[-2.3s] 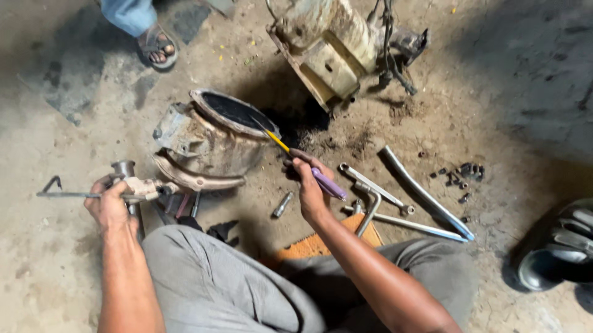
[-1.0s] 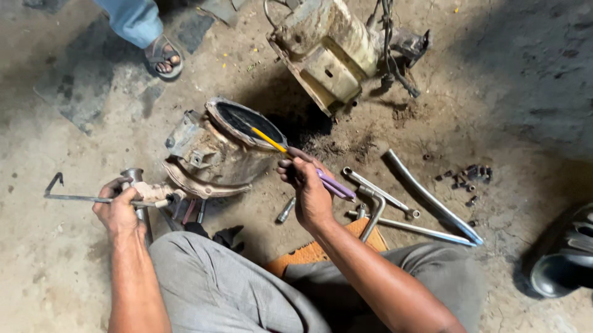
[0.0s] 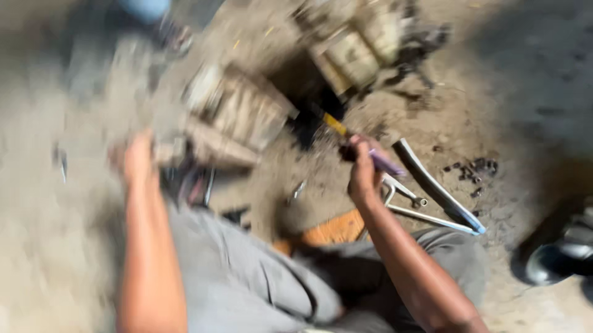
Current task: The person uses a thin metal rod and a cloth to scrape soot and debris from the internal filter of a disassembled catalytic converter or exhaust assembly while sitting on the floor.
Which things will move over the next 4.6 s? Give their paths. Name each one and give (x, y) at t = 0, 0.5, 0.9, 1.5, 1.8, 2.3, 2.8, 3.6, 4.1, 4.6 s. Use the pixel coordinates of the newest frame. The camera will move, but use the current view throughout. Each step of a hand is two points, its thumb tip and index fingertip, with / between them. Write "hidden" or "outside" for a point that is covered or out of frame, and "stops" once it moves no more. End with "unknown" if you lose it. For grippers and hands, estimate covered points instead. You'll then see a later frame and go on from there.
catalytic converter half with pipe and thin bent tube: (236, 116) (226, 112) (219, 120) (218, 109) (221, 113) (231, 111) (229, 114) (225, 114) (226, 115) (230, 116)
yellow-shaft screwdriver with purple handle: (354, 141) outside outside (318, 160) (386, 183) (396, 179) (398, 174) (333, 141) (342, 135) (334, 130)
left hand: (148, 134)/(143, 138) (135, 123)/(120, 133) (127, 123)/(119, 131) (142, 122)/(126, 132) (145, 118)/(138, 124) (147, 106)/(146, 109) (147, 120)/(143, 120) (138, 133)/(139, 129) (134, 142)/(137, 134) (137, 148)/(137, 136)
right hand: (354, 137)/(349, 137) (218, 198)/(233, 183) (230, 205)/(232, 187) (307, 165)/(295, 150) (374, 163)/(370, 158) (393, 169)/(386, 158) (400, 161)/(399, 154) (342, 139)/(346, 147) (348, 130)/(345, 129) (343, 128)/(337, 127)

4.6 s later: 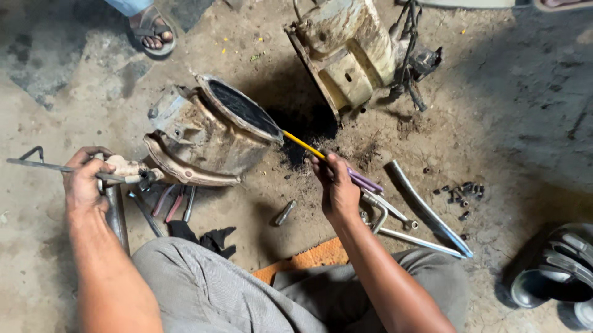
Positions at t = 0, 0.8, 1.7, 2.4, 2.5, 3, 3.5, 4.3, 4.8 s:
yellow-shaft screwdriver with purple handle: (326, 159) (306, 154) (296, 150) (309, 149) (304, 149) (328, 149) (326, 151) (329, 174) (337, 176)
right hand: (335, 158)/(329, 156) (313, 158)/(308, 154) (300, 149)/(293, 142) (314, 145)/(306, 143) (308, 146)/(300, 143) (332, 146)/(328, 147) (325, 145)/(323, 145) (335, 175)/(329, 171) (346, 179)/(341, 179)

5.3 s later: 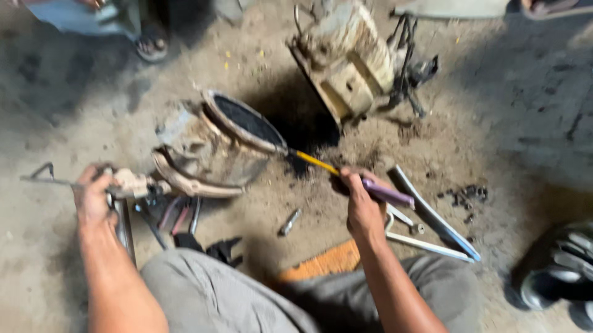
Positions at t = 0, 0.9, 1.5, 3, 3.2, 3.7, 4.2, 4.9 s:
catalytic converter half with pipe and thin bent tube: (217, 148) (215, 143) (213, 146) (141, 202) (146, 195) (158, 204) stops
yellow-shaft screwdriver with purple handle: (345, 176) (324, 172) (331, 177) (320, 233) stops
left hand: (115, 182)/(115, 167) (116, 178)/(116, 165) (121, 172)/(120, 159) (109, 143)/(119, 143) (104, 150)/(116, 145) (180, 319)/(172, 313) outside/(194, 332) outside
right hand: (350, 171)/(344, 173) (328, 178)/(327, 170) (341, 174)/(338, 166) (459, 254)/(468, 249) (477, 261)/(485, 253) outside outside outside

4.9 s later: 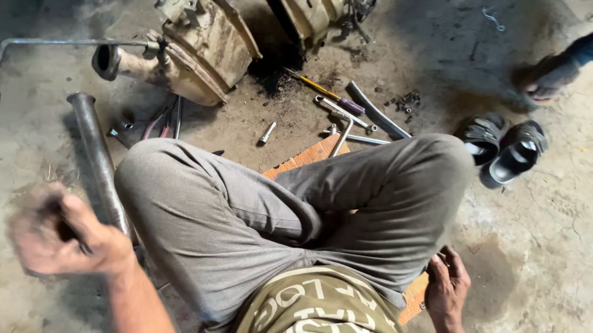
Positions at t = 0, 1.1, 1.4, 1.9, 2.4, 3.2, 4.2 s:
left hand: (66, 195)/(53, 190) (436, 245)/(442, 244) (423, 242)/(433, 237) (422, 241)/(426, 232) (426, 243)/(427, 231) (412, 244)/(417, 237) (412, 241)/(417, 235)
right hand: (436, 259)/(438, 243) (398, 309)/(404, 290) (397, 301)/(401, 283) (395, 293)/(400, 274) (400, 289)/(406, 270) (404, 295)/(411, 275) (426, 315)/(429, 307)

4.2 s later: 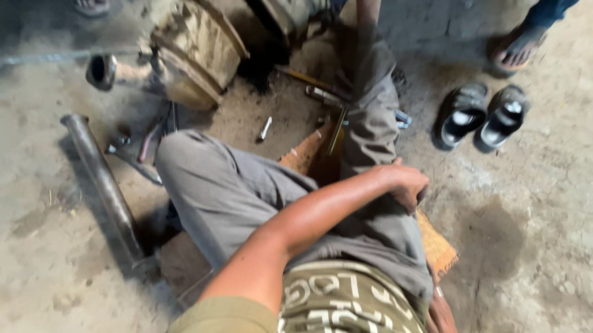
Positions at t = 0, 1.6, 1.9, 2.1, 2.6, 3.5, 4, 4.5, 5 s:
yellow-shaft screwdriver with purple handle: (313, 80) (313, 80) (313, 80) (313, 80) (313, 80) (313, 80) (313, 80) (290, 108) (298, 103)
black cloth: (172, 216) (172, 216) (148, 207) (63, 230) (141, 78) (319, 74) (272, 176) (240, 169) (44, 169)
left hand: (403, 211)/(407, 205) (198, 259)/(184, 237) (136, 223)/(126, 214) (66, 240)/(46, 226) (208, 33)/outside (281, 169)/(273, 176) (258, 167)/(249, 164) (255, 177)/(245, 157) (44, 204)/(36, 191)
right hand: (432, 286)/(434, 278) (151, 13)/(149, 6) unknown

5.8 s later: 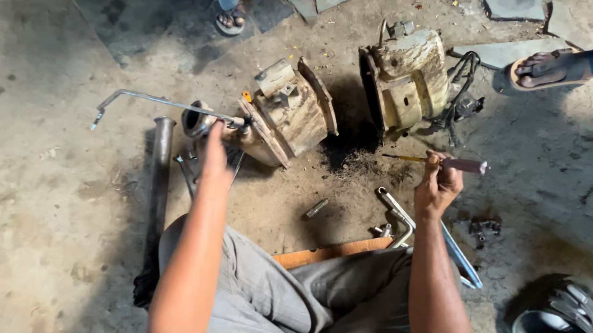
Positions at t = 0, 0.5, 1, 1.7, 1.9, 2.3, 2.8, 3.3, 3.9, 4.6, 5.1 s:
catalytic converter half with pipe and thin bent tube: (285, 116) (270, 125) (265, 134) (269, 144) (271, 145) (266, 129) (266, 129) (266, 131) (271, 133) stops
yellow-shaft screwdriver with purple handle: (435, 161) (454, 163) (420, 168) (375, 185) (373, 181) (362, 192) (379, 192) (375, 193) (380, 195) (371, 184) (375, 176)
left hand: (220, 127)/(210, 132) (209, 117)/(203, 120) (196, 136)/(196, 134) (199, 136)/(205, 130) (199, 133)/(205, 127) (198, 133)/(201, 128) (197, 134)/(197, 129) (198, 137)/(195, 135) (200, 135)/(198, 132) stops
right hand: (434, 157)/(432, 160) (456, 158)/(446, 155) (412, 172)/(415, 168) (384, 184)/(382, 184) (382, 183)/(378, 184) (365, 197)/(361, 192) (364, 199)/(364, 189) (358, 200)/(358, 190) (366, 196)/(362, 187) (367, 187)/(363, 180) (366, 178)/(362, 171)

